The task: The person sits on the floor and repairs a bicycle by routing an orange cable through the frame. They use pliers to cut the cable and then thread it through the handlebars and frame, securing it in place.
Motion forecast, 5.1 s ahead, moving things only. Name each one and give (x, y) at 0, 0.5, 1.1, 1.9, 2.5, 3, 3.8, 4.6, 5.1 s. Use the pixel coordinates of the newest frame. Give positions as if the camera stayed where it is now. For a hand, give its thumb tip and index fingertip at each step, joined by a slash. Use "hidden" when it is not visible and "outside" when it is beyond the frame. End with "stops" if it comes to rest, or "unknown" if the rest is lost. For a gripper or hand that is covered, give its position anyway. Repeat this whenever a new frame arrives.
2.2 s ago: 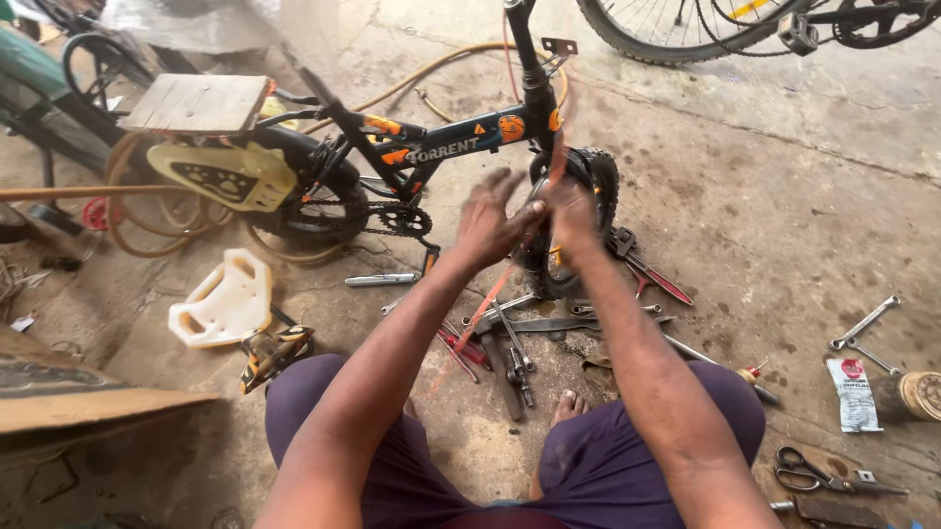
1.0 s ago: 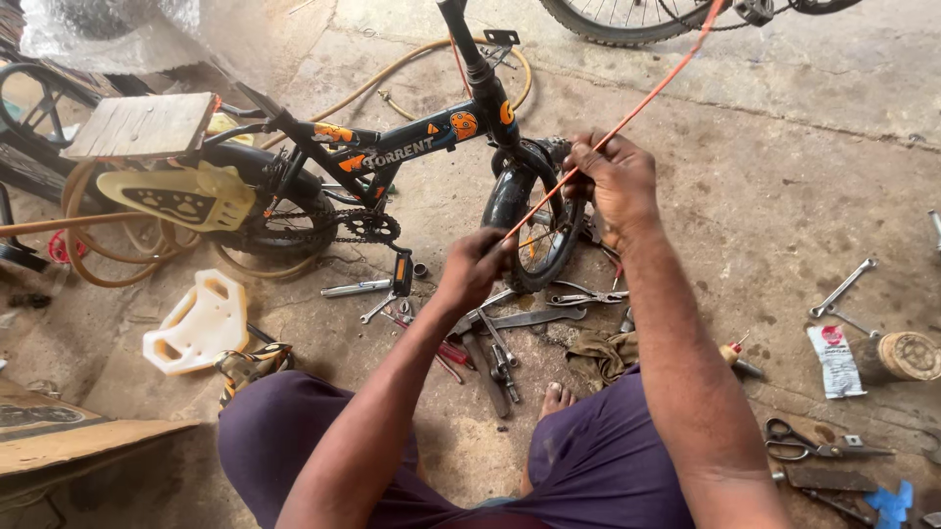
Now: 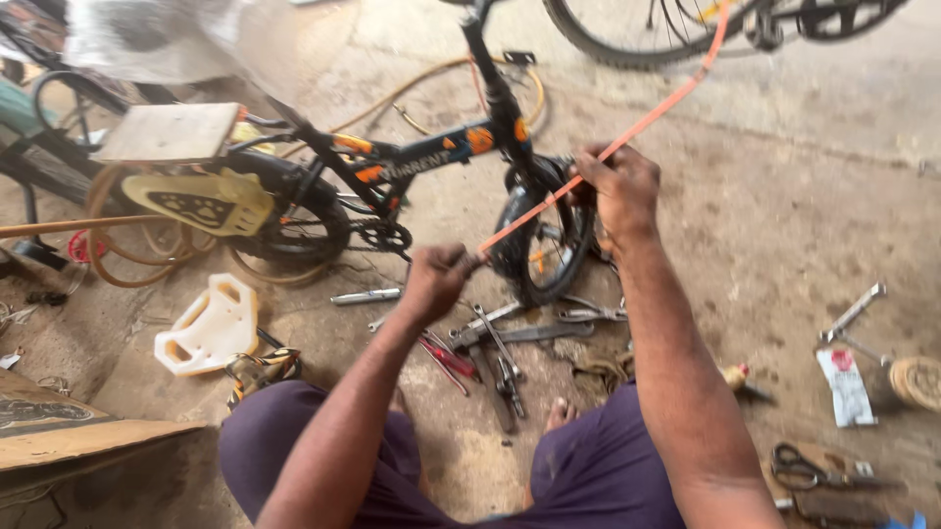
orange brake cable: (615, 150) (640, 121) (649, 51) (581, 137) (562, 143) (600, 132) (650, 151) (646, 139) (644, 132)
left hand: (484, 257)/(464, 280) (444, 268)/(433, 287) (420, 280)/(420, 280) (422, 271)/(417, 275) (444, 255)/(434, 240) (543, 261)/(545, 267) (503, 190)/(515, 189) (499, 159)/(498, 155) (494, 160)/(492, 155)
right hand: (584, 153)/(583, 148) (569, 149)/(561, 141) outside (606, 94)/(614, 63) (578, 171)/(591, 156) (593, 136)/(589, 143) (586, 157)/(592, 132) (620, 153)/(621, 147) (615, 146)/(616, 139)

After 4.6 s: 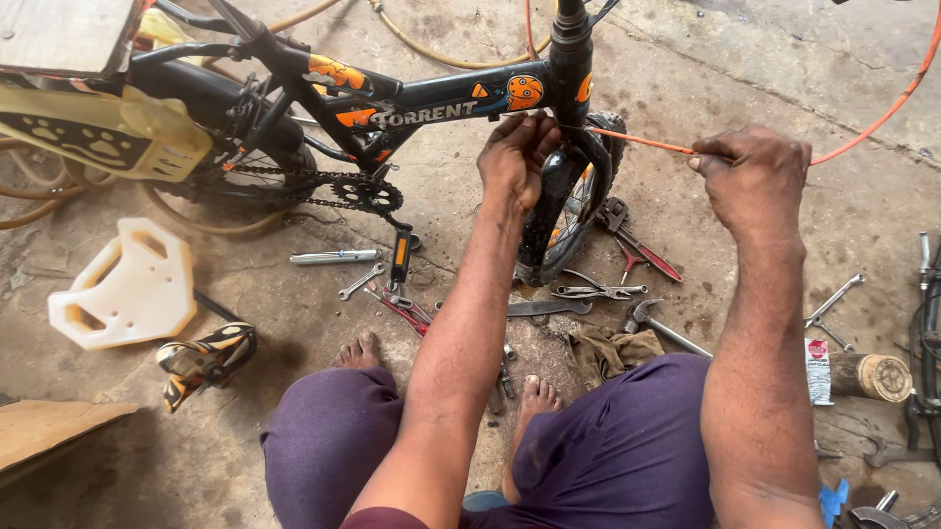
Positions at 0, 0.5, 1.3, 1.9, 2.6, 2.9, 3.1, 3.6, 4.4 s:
orange brake cable: (735, 154) (742, 148) (744, 145) (710, 129) (679, 139) (612, 124) (589, 124) (554, 129) (537, 121)
small black and orange Torrent bicycle: (370, 118) (370, 118) (370, 118) (370, 118) (370, 118) (381, 118) (365, 118) (365, 124) (350, 120)
left hand: (527, 122)/(524, 114) (522, 125)/(519, 115) (519, 119)/(519, 112) (454, 124)/(459, 120) (434, 132)/(437, 127) (297, 152)/(298, 151) (258, 120)/(256, 121) (321, 117)/(313, 112) (364, 102)/(364, 100)
right hand: (693, 160)/(696, 153) (692, 152)/(696, 143) (692, 149)/(700, 142) (608, 116)/(607, 123) (575, 125)/(577, 128) (573, 124)/(575, 118) (512, 132)/(510, 116) (409, 147)/(409, 134) (433, 161)/(433, 151)

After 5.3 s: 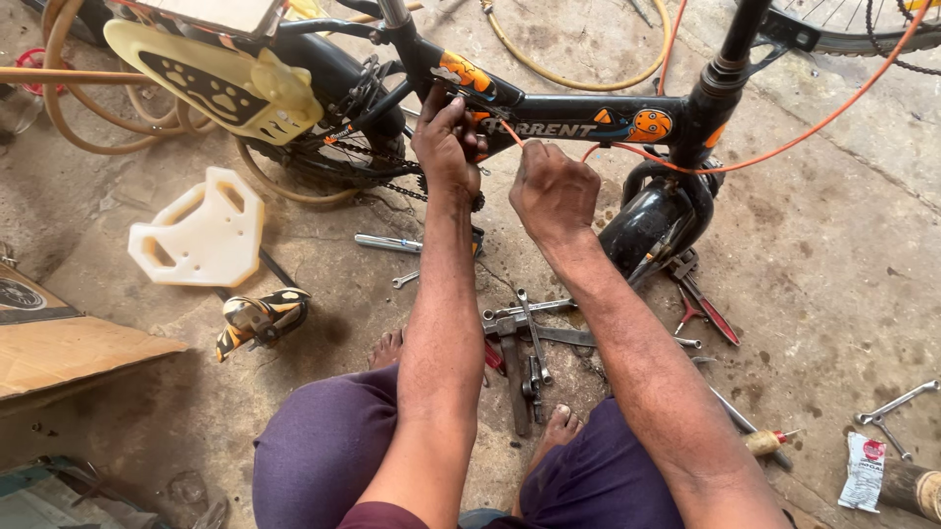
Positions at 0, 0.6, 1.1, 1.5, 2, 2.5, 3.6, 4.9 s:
orange brake cable: (662, 162) (666, 159) (662, 160) (661, 164) (677, 168) (733, 177) (794, 228) (890, 168)
small black and orange Torrent bicycle: (485, 123) (497, 117) (503, 114) (499, 118) (503, 115) (527, 125) (639, 190) (737, 183)
left hand: (454, 99)/(447, 78) (427, 53)/(425, 54) (413, 51)/(412, 57) (394, 84)/(397, 89) (389, 79)/(390, 88) (381, 91)/(383, 93) (527, 179)/(526, 164) (614, 225)/(608, 211)
right hand: (529, 152)/(532, 163) (502, 123)/(510, 137) (517, 109)/(511, 128) (510, 103)/(507, 115) (582, 164)/(586, 157) (660, 130)/(674, 121) unknown

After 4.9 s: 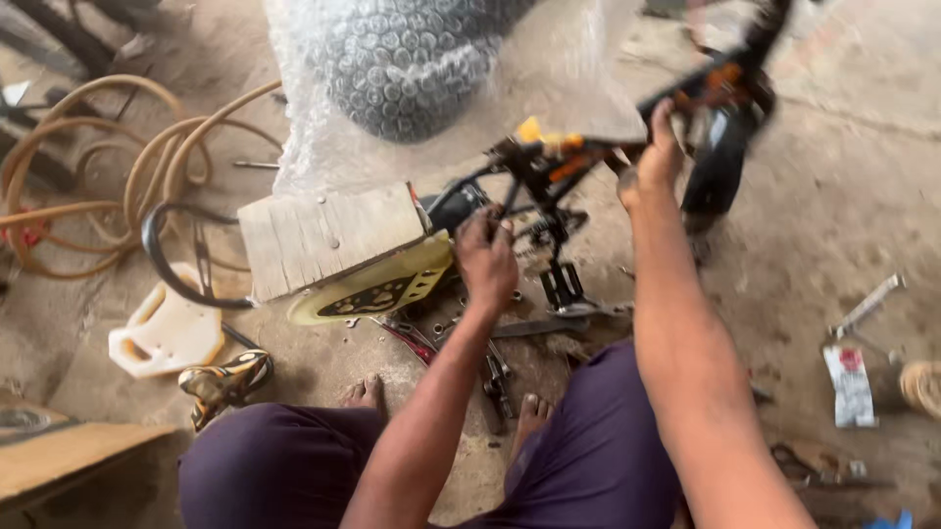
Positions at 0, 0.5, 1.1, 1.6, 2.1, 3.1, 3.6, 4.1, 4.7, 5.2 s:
orange brake cable: (691, 106) (667, 104) (651, 94) (661, 95) (697, 124) (687, 118) (683, 115) (688, 108) (676, 123) (675, 138)
left hand: (506, 226)/(500, 217) (512, 245)/(501, 229) (524, 196)/(509, 198) (514, 184)/(515, 181) (506, 207)/(511, 206) (517, 191)/(519, 197) (512, 188)/(517, 196) (493, 186)/(508, 191) (492, 191)/(508, 186) (518, 196)/(518, 188)
right hand: (666, 108)/(644, 106) (629, 153)/(622, 151) (628, 124)/(620, 120) (624, 116)/(619, 121) (640, 155)/(631, 162) (643, 154)/(634, 150) (654, 137)/(650, 127) (625, 150)/(624, 147) (624, 146)/(611, 154) (598, 156)/(589, 161)

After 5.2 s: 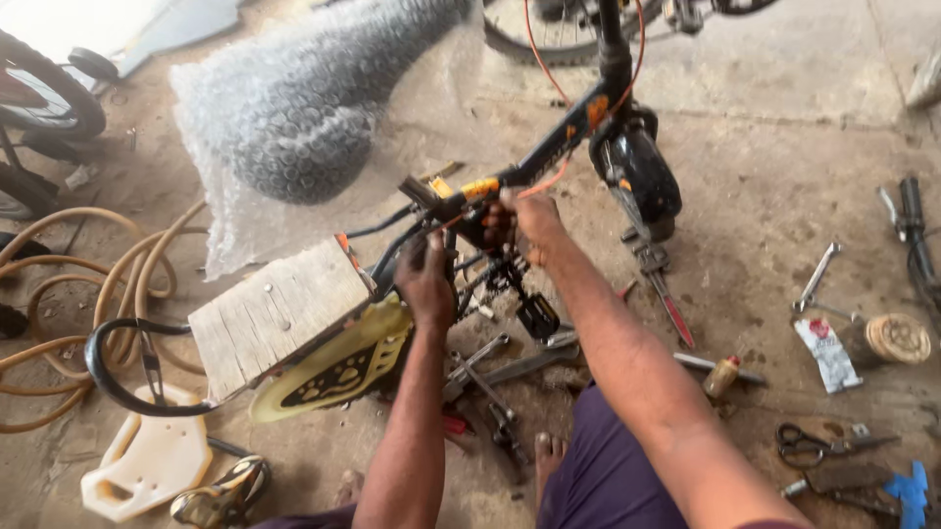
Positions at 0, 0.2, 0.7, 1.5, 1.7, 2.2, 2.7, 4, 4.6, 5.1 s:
orange brake cable: (566, 165) (559, 178) (545, 165) (541, 166) (546, 154) (564, 132) (533, 174) (516, 188) stops
small black and orange Torrent bicycle: (503, 206) (501, 213) (496, 201) (490, 208) (489, 204) (489, 203) (485, 215) (476, 225) (478, 222) (487, 209)
left hand: (441, 246)/(440, 238) (442, 237)/(444, 245) (445, 250)/(451, 253) (407, 248)/(415, 248) (412, 265)/(417, 261) (413, 266)/(412, 256) (426, 300)/(426, 290) (430, 246)/(439, 244) (425, 251)/(436, 251) (419, 280)/(424, 269)
right hand: (505, 193)/(499, 199) (516, 186)/(506, 202) (497, 203)/(492, 209) (538, 164)/(531, 172) (553, 150)/(544, 155) (568, 141)/(567, 131) (426, 277)/(412, 269) (433, 222)/(443, 223) (431, 228)/(441, 228) (423, 244)/(426, 247)

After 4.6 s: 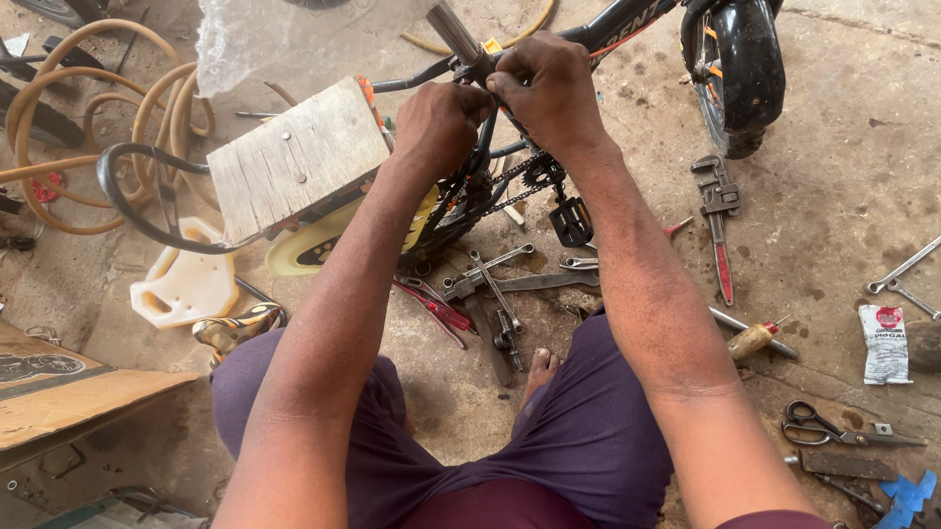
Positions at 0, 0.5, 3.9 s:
small black and orange Torrent bicycle: (551, 82) (566, 71) (563, 68)
left hand: (480, 105)/(492, 110) (466, 142)/(475, 131) (448, 200)/(459, 198)
right hand: (494, 74)/(505, 77) (480, 98)/(482, 102) outside

